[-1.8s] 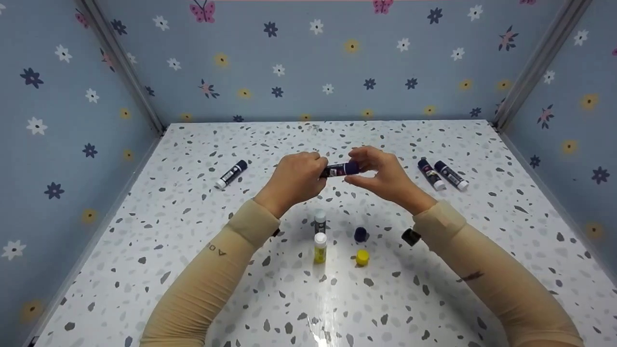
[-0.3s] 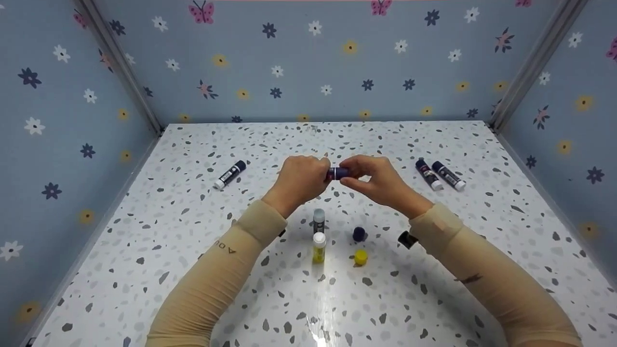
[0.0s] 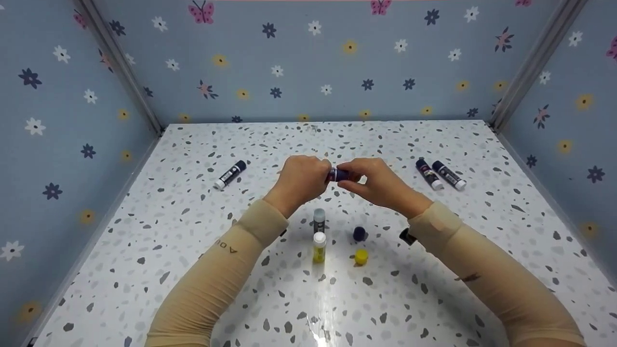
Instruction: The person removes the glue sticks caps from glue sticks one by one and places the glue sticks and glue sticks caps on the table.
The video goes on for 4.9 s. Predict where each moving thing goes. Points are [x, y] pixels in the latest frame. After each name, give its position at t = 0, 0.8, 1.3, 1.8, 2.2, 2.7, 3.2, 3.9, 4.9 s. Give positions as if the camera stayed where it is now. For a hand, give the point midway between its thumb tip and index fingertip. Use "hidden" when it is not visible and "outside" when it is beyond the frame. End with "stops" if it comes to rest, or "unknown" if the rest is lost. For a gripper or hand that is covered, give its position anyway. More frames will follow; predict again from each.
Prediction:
dark glue stick with red label: [331, 174] [322, 175] [318, 174] [313, 169] [311, 169] [309, 171] [310, 171] [311, 169] [316, 179]
navy glue stick cap: [342, 174] [349, 177] [353, 177] [355, 184] [356, 196] [358, 206] [359, 214] stops
left hand: [317, 170] [308, 172] [304, 172] [302, 173] [303, 172] [309, 175] [308, 174] [306, 172] [313, 180]
right hand: [330, 175] [337, 177] [341, 176] [346, 185] [348, 197] [349, 205] [351, 215] stops

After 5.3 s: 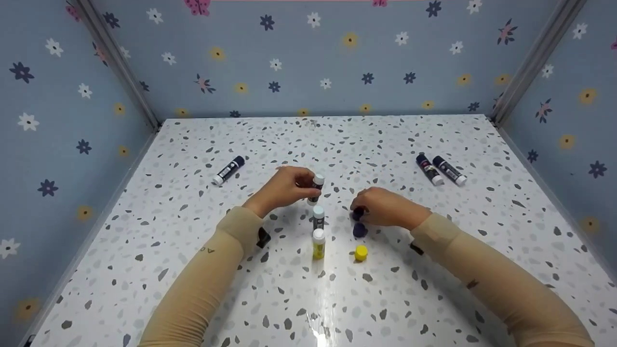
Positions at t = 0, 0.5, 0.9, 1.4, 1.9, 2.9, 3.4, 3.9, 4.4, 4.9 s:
dark glue stick: [431, 172] [431, 172] [431, 172] [431, 172] [431, 172] hidden hidden hidden hidden [416, 146]
navy glue stick cap: [421, 159] [421, 159] [421, 159] [421, 159] [421, 159] [421, 159] [421, 159] [420, 158] [419, 159] [409, 139]
left hand: [312, 186] [312, 197] [312, 198] [312, 198] [308, 197] [290, 178] [286, 173] [285, 171] [282, 168] [283, 160]
right hand: [350, 213] [350, 214] [350, 213] [349, 213] [351, 206] [392, 161] [414, 154] [419, 160] [417, 161] [404, 137]

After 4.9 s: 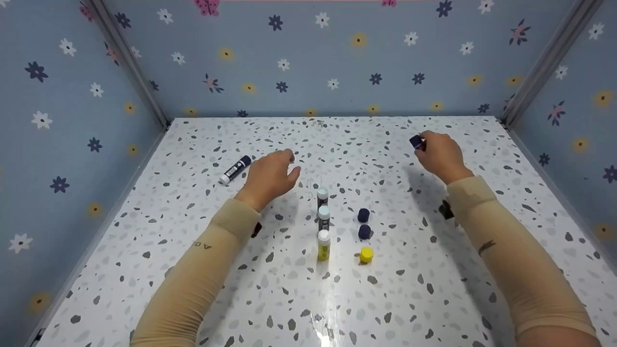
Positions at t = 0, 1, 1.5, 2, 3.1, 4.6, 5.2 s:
dark glue stick: [424, 147] [363, 156] [346, 163] [343, 164] [333, 168] [338, 174] [327, 169]
navy glue stick cap: [416, 141] [373, 143] [364, 151] [359, 156] [344, 167] [348, 173] [359, 175]
left hand: [290, 161] [328, 152] [339, 162] [330, 163] [324, 160] [322, 175] [311, 171]
right hand: [411, 139] [360, 143] [349, 151] [348, 156] [339, 163] [337, 172] [349, 174]

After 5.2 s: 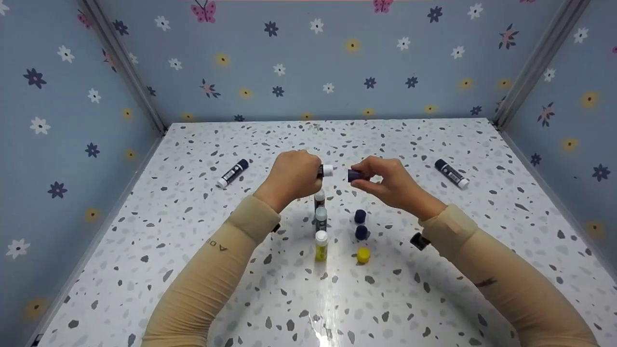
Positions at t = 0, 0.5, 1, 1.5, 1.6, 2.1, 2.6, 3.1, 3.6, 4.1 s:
dark glue stick: [323, 171] [322, 166] [316, 160] [313, 157] [313, 157] [307, 155] [307, 154] [309, 155] [316, 162] [316, 176]
navy glue stick cap: [354, 175] [356, 176] [358, 183] [360, 196] [361, 197] [360, 201] stops
left hand: [308, 173] [308, 168] [305, 163] [309, 161] [310, 161] [308, 157] [305, 154] [307, 153] [314, 161] [314, 178]
right hand: [345, 175] [346, 175] [348, 180] [351, 194] [351, 196] stops

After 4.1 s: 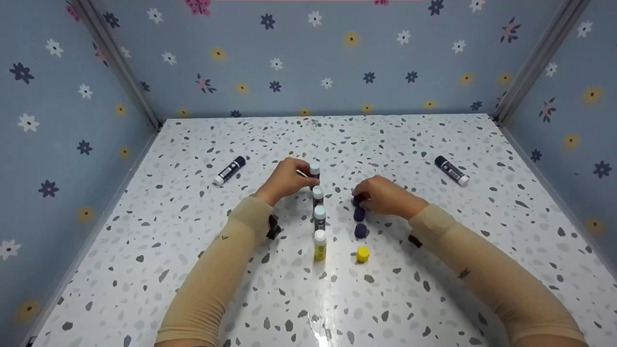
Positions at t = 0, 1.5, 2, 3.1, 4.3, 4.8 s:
navy glue stick with white base: [454, 173] [454, 173] [454, 173] hidden hidden [438, 147]
navy glue stick cap: [440, 161] [440, 161] [440, 161] hidden [440, 161] [431, 142]
left hand: [312, 176] [308, 184] [300, 167] [289, 157] [279, 169] [281, 159]
right hand: [349, 198] [354, 192] [366, 175] [428, 150] [438, 162] [427, 140]

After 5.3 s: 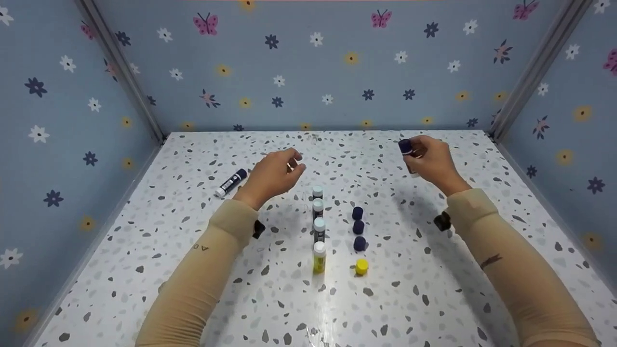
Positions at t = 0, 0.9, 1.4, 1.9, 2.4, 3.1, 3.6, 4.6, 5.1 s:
navy glue stick with white base: [411, 161] [360, 170] [347, 169] [342, 172] [340, 171] [338, 176] [338, 181] [335, 183] [311, 175]
navy glue stick cap: [405, 146] [368, 150] [361, 155] [357, 165] [355, 170] [350, 174] [348, 180] [347, 183] [376, 169]
left hand: [297, 160] [339, 168] [339, 174] [328, 171] [326, 168] [326, 172] [322, 178] [319, 185] [293, 179]
right hand: [399, 146] [357, 154] [349, 158] [346, 166] [345, 168] [341, 173] [339, 180] [337, 183] [366, 169]

